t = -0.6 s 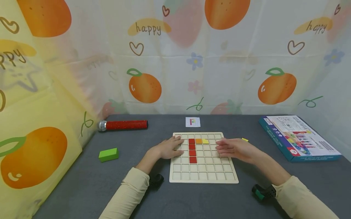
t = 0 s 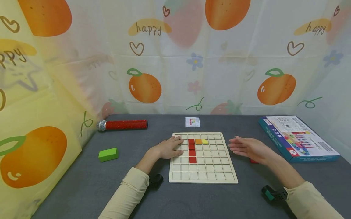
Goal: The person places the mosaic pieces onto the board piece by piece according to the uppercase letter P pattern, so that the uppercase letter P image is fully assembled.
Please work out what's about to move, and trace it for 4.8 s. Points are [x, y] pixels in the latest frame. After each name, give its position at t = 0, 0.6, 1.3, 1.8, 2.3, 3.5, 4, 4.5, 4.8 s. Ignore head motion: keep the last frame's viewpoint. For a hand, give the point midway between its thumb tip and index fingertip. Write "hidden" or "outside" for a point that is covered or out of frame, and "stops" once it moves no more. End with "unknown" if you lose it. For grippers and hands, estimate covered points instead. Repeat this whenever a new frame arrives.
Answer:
red square tile: [253, 161] [253, 161] [253, 161] [253, 161] [253, 160] [255, 158] [249, 154] [240, 150] [236, 151]
right hand: [229, 139] [236, 139] [245, 144] [245, 148] [245, 154] [246, 156] [244, 152] [237, 149] [232, 149]

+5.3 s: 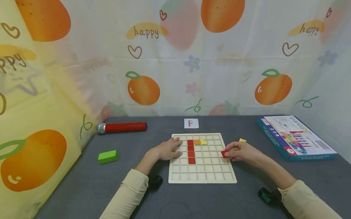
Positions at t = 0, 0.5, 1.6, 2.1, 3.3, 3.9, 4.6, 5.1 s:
red square tile: [225, 154] [217, 157] [202, 162] [196, 165] [193, 168] stops
right hand: [221, 152] [213, 154] [198, 161] [193, 163] [188, 165] [188, 164] [189, 161] [201, 154]

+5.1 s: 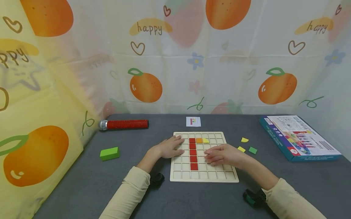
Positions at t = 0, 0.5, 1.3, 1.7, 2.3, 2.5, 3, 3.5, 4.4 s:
green square tile: [253, 150] [253, 150] [253, 150] [253, 150] [253, 150] [253, 150] [252, 150] [253, 149] [249, 140]
right hand: [203, 153] [215, 145] [233, 136] [240, 135] [246, 136] [246, 138] [245, 145] [245, 146] [244, 139]

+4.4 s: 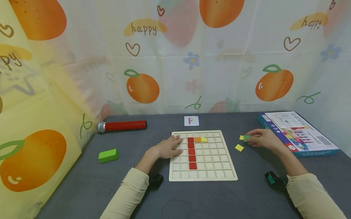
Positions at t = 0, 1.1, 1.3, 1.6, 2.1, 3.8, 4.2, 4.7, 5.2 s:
green square tile: [247, 138] [223, 143] [220, 145] [213, 148] [205, 150] [199, 150] stops
right hand: [242, 137] [221, 141] [216, 143] [210, 146] [202, 148] [197, 148] [196, 149] [197, 147] [203, 142]

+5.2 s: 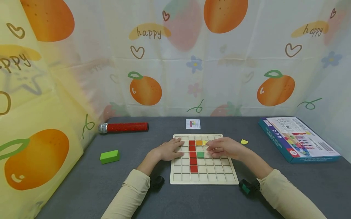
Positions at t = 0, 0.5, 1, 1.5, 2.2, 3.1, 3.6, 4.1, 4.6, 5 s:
yellow quarter-circle tile: [244, 142] [244, 142] [244, 142] [244, 142] [244, 142] [243, 142] [243, 142] [243, 139] [238, 138] [234, 139]
right hand: [205, 144] [214, 135] [224, 127] [234, 124] [241, 128] [238, 139] [238, 140] [237, 138] [234, 137] [230, 137]

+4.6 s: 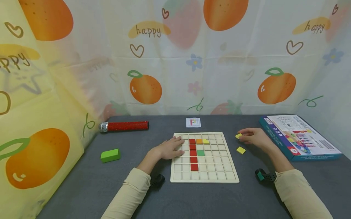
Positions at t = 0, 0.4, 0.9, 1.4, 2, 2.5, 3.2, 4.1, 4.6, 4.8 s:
yellow quarter-circle tile: [239, 136] [234, 138] [227, 140] [221, 145] [216, 150] [213, 151] [210, 152] [208, 151] stops
right hand: [235, 135] [230, 136] [222, 139] [216, 143] [211, 148] [209, 149] [206, 149] [205, 147] stops

